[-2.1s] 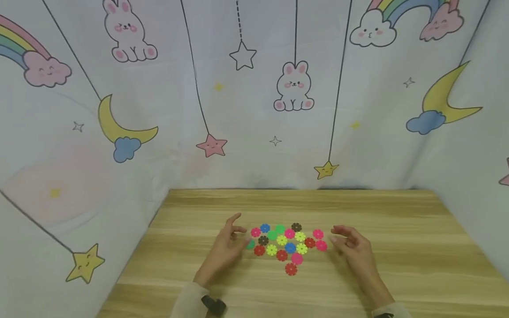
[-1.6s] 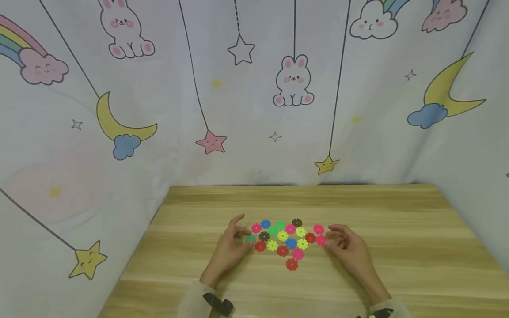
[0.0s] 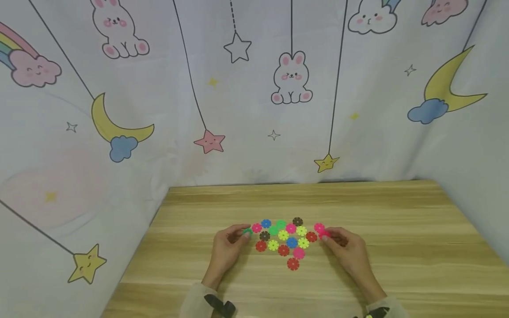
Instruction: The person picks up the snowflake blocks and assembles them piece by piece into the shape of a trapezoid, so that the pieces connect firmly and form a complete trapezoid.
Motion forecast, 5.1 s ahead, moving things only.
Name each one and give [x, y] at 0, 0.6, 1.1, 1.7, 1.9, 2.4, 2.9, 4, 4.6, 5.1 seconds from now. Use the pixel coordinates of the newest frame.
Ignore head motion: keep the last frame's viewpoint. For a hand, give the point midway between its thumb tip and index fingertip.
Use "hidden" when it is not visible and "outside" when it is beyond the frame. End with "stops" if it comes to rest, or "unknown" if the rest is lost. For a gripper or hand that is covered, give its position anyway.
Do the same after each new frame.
teal green snowflake block: [247, 231] [257, 235] [266, 236] [275, 236] [277, 236] [280, 233] [288, 238] [294, 245] [284, 235] [284, 233]
pink snowflake block: [324, 233] [323, 233] [318, 232] [313, 231] [312, 227] [307, 226] [300, 232] [298, 240] [288, 229] [287, 227]
left hand: [246, 229] [255, 233] [264, 233] [272, 232] [274, 231] [277, 226] [284, 231] [290, 236] [279, 226] [277, 225]
right hand: [317, 232] [317, 232] [313, 230] [307, 226] [305, 224] [299, 222] [294, 229] [294, 239] [314, 215] [313, 222]

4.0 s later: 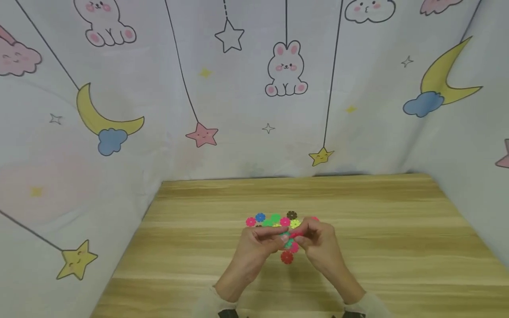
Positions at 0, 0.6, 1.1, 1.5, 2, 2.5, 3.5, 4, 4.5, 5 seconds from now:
teal green snowflake block: [287, 240] [277, 230] [277, 229] [277, 228] [277, 228] [277, 231] [277, 230] [280, 231] stops
pink snowflake block: [292, 235] [281, 225] [281, 222] [281, 222] [281, 222] [281, 222] [280, 222] [284, 223] stops
pink snowflake block: [313, 219] [313, 219] [313, 220] [318, 223] [315, 214] [310, 213] [296, 223] [291, 227] stops
left hand: [283, 231] [272, 221] [270, 220] [270, 219] [270, 220] [271, 223] [270, 221] [273, 223] stops
right hand: [288, 235] [308, 210] [307, 217] [310, 216] [307, 212] [304, 209] [291, 218] [287, 224] stops

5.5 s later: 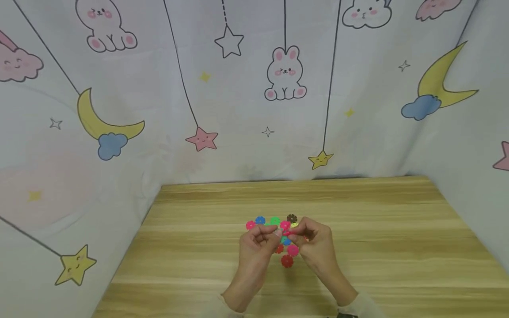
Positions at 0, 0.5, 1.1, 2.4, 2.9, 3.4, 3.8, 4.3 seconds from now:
teal green snowflake block: [283, 238] [282, 236] [283, 237] [321, 228] stops
pink snowflake block: [284, 227] [284, 227] [285, 225] [327, 221] stops
pink snowflake block: [289, 233] [288, 230] [289, 230] [330, 226] hidden hidden hidden hidden
left hand: [276, 228] [274, 227] [275, 227] [254, 229] [254, 240] [253, 239] [255, 239] [259, 241]
right hand: [285, 235] [283, 229] [283, 228] [322, 222] [323, 218] [310, 222] [298, 231] [298, 235]

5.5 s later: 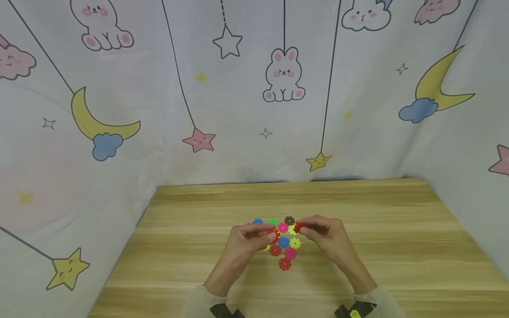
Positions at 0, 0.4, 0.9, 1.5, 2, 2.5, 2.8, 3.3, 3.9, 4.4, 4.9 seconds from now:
red snowflake block: [274, 235] [270, 227] [274, 211] [279, 214] [280, 214] [281, 215] [275, 212] stops
red snowflake block: [300, 227] [296, 221] [297, 207] [289, 212] [289, 212] [288, 213] [283, 205] [277, 202] [279, 204] stops
yellow snowflake block: [295, 243] [295, 243] [295, 243] [295, 243] [295, 243] [295, 243] [295, 243] [295, 243] [295, 243] [294, 241] [295, 230]
left hand: [270, 230] [266, 220] [270, 203] [275, 206] [275, 208] [276, 208] [268, 205] [261, 204] [263, 205] [265, 206] [269, 200]
right hand: [293, 225] [291, 219] [293, 207] [288, 212] [287, 213] [285, 215] [293, 204] [290, 213] [288, 233] stops

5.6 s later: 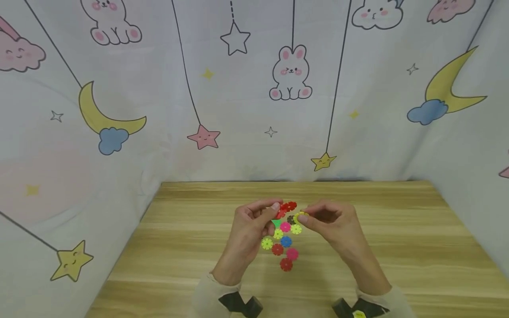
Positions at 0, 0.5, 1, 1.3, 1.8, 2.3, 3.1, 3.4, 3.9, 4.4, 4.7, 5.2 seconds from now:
red snowflake block: [280, 211] [286, 214] [285, 216] [286, 216] [286, 216] [304, 205] [317, 212] [318, 214] stops
red snowflake block: [289, 206] [293, 207] [292, 208] [292, 207] [293, 208] [313, 198] [324, 207] [324, 209] stops
yellow snowflake block: [300, 217] [297, 214] [295, 214] [294, 214] [294, 214] [316, 205] [325, 211] [325, 213] [327, 216] stops
left hand: [276, 203] [280, 204] [279, 207] [280, 209] [281, 207] [279, 201] [256, 202] [250, 211] [249, 219] stops
right hand: [296, 215] [292, 213] [290, 216] [290, 217] [289, 217] [307, 206] [319, 210] [319, 210] [319, 209] [295, 232] [284, 246] [287, 245]

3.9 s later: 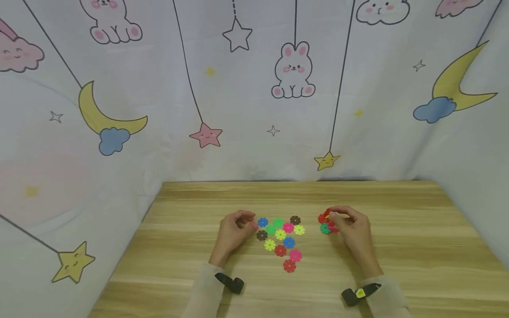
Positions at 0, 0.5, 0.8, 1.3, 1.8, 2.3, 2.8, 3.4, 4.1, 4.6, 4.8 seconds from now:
pink snowflake block: [253, 225] [253, 225] [253, 225] [250, 222] [263, 212] [279, 216] [288, 221] [290, 222] [279, 216] stops
pink snowflake block: [296, 256] [296, 256] [296, 256] [300, 253] [302, 234] [301, 217] [298, 214] [298, 217] [287, 207] stops
left hand: [251, 219] [252, 221] [252, 220] [250, 217] [261, 208] [277, 210] [284, 212] [288, 214] [276, 206] stops
right hand: [323, 209] [298, 233] [287, 247] [290, 246] [295, 231] [297, 215] [293, 211] [294, 216] [291, 212] [292, 225] [292, 227]

